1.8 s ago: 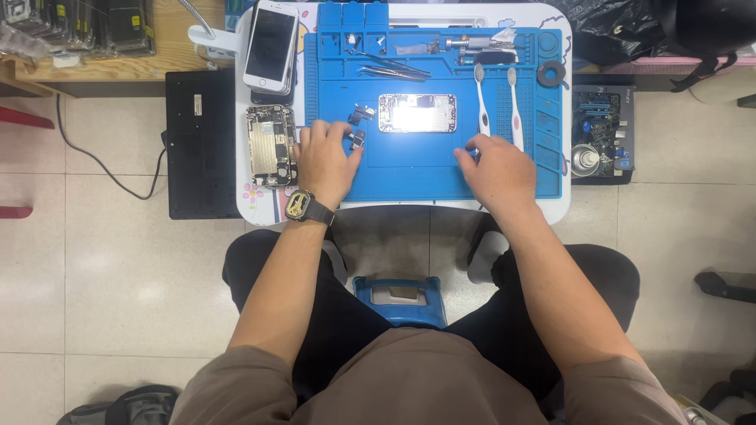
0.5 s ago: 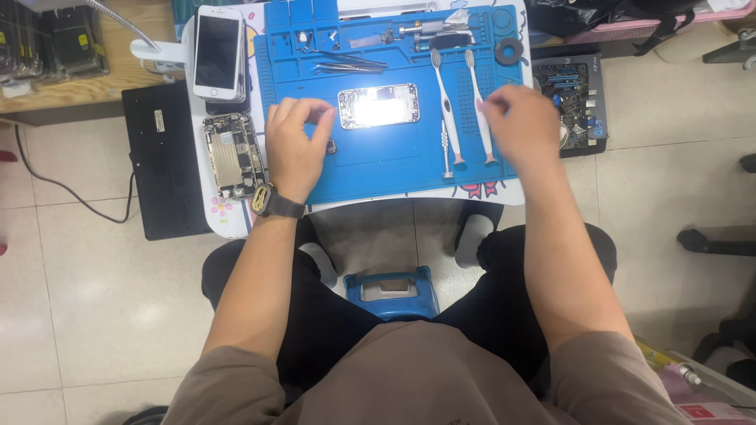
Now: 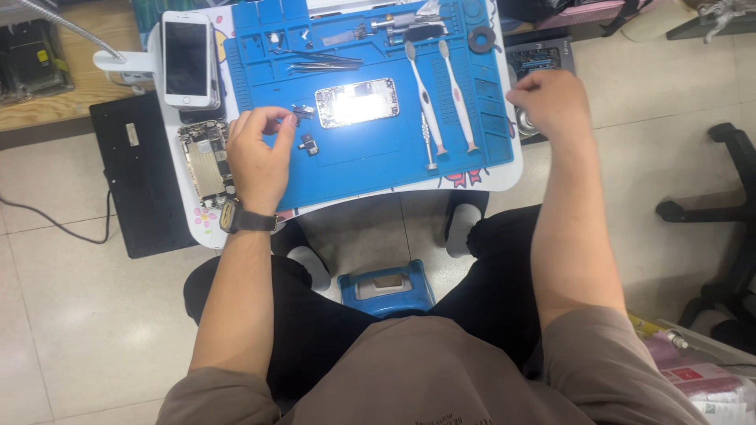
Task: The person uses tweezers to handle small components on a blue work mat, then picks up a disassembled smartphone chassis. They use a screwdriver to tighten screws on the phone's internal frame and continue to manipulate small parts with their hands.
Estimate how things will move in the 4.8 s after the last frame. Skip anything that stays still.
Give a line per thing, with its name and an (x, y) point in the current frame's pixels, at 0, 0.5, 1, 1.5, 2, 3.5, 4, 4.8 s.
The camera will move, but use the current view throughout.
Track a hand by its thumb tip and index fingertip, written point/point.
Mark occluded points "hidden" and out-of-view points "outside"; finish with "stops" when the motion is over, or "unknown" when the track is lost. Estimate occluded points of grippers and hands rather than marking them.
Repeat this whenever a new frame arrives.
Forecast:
straight dark tweezers: (330, 58) (330, 58) (319, 58) (330, 126) (332, 122) (326, 128) (312, 43) (301, 41)
left hand: (288, 119)/(292, 118) (295, 123)/(300, 124) (391, 171)/(384, 178) (290, 129)/(290, 118) (291, 119)/(284, 110) (289, 115)/(280, 111) (270, 96)/(267, 99) (276, 98)/(271, 100)
right hand: (513, 94)/(513, 96) (434, 63)/(430, 63) (335, 65)/(338, 55) (340, 125)/(344, 123) (342, 124)/(345, 119) (339, 128)/(338, 125) (321, 41)/(320, 43) (310, 37)/(315, 38)

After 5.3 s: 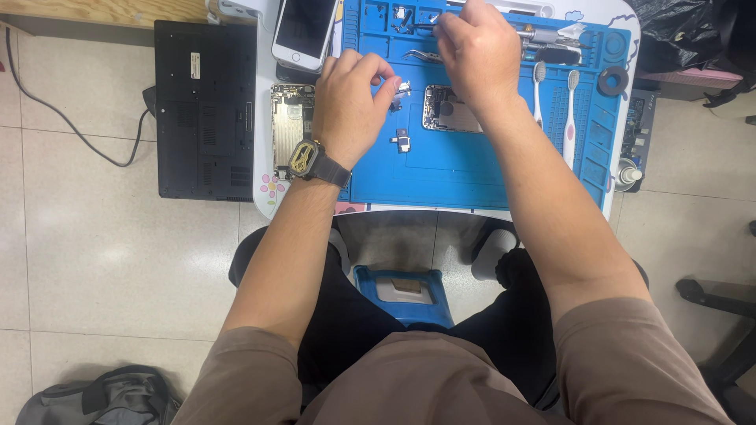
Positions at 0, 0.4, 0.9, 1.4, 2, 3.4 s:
right hand: (444, 24)/(451, 30) (450, 22)/(458, 31) (448, 12)/(454, 23) (447, 13)/(456, 29) (454, 7)/(452, 17) (458, 10)/(450, 17)

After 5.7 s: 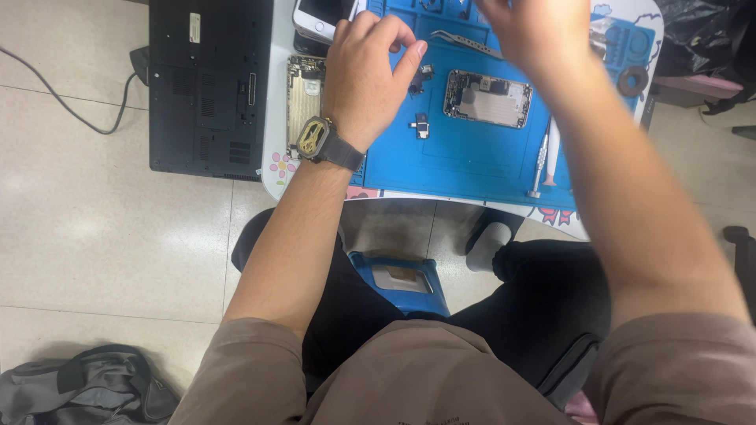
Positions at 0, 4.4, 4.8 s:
silver precision screwdriver: (540, 166) (540, 166) (528, 145)
left hand: (420, 42)/(407, 52) (424, 26)/(420, 42) (441, 58)/(435, 69)

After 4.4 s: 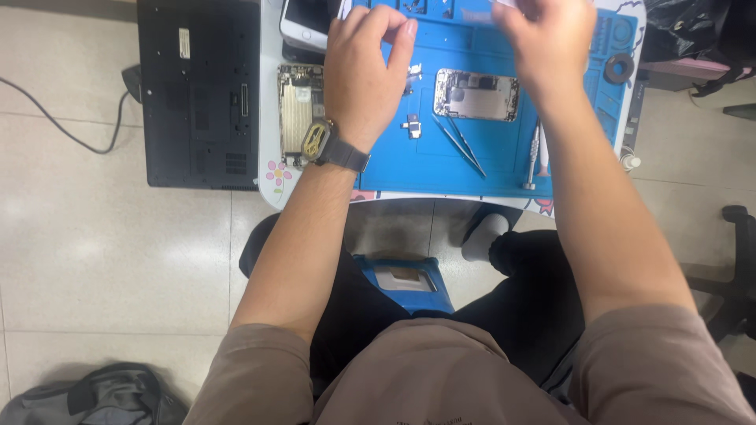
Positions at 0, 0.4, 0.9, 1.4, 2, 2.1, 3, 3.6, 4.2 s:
straight dark tweezers: (468, 148) (468, 148) (468, 148) (504, 122) (554, 86) (552, 84) (554, 97) (537, 96) hidden
silver precision screwdriver: (533, 158) (518, 135) (551, 144) stops
left hand: (407, 23)/(404, 39) (427, 54)/(422, 65) (436, 98)/(437, 75) (437, 116)/(449, 66) (444, 117)/(454, 61) (446, 118)/(453, 61) (442, 121)/(448, 63) (444, 118)/(451, 63) (454, 121)/(463, 66)

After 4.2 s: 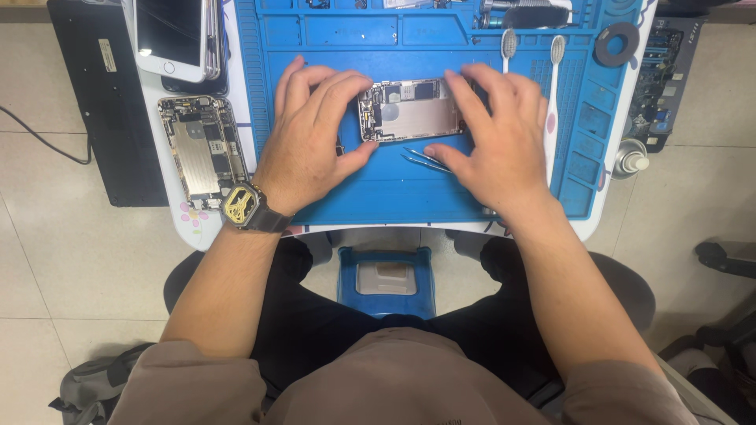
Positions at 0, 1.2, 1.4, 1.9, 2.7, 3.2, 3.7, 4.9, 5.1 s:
open silver phone chassis: (410, 110) (426, 108) (425, 112) (428, 109) (402, 94) stops
silver precision screwdriver: (490, 175) (490, 175) (490, 175) (490, 175) (490, 175) (490, 175) (490, 175) (397, 84) (407, 96)
left hand: (377, 144)/(369, 82) (376, 130)/(397, 110) (379, 133)/(400, 116) (374, 128)/(394, 108) (367, 134)/(350, 111) (319, 108)/(324, 103) (340, 127)/(341, 124) (393, 181)/(369, 122) (395, 183)/(368, 123)
right hand: (427, 147)/(451, 75) (414, 144)/(466, 72) (418, 147)/(465, 78) (552, 70)/(550, 69) (499, 108)/(508, 101) (470, 205)/(507, 209) (477, 183)/(508, 182) (411, 66)/(431, 65) (410, 75)/(433, 84)

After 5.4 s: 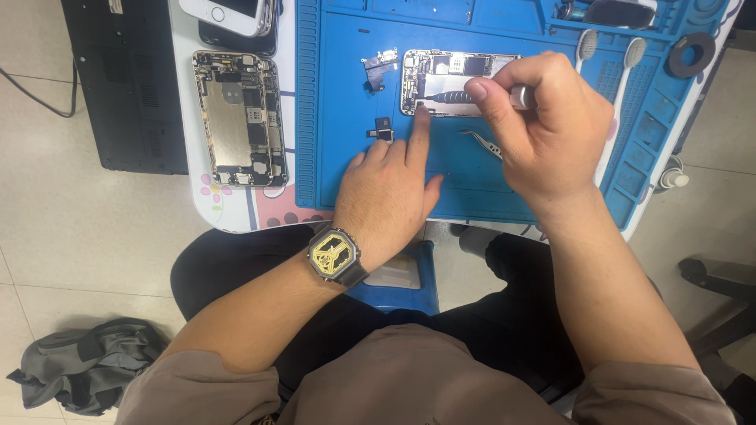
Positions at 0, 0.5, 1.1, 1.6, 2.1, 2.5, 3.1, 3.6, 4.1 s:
silver precision screwdriver: (472, 97) (459, 97) (458, 99) (458, 99) (457, 100) (451, 104) (430, 96) hidden hidden
left hand: (441, 176)/(424, 110) (441, 177)/(424, 109) (440, 178)/(423, 110) (440, 178)/(423, 110) (440, 178)/(423, 110) (439, 178)/(422, 110) (435, 176)/(421, 129) (439, 179)/(421, 108) (442, 178)/(421, 105)
right hand: (480, 80)/(503, 87) (470, 83)/(490, 89) (465, 87)/(489, 93) (465, 86)/(488, 93) (466, 86)/(489, 94) (456, 94)/(481, 101) (412, 86)/(460, 98) (434, 94)/(445, 89) (432, 79)/(480, 89)

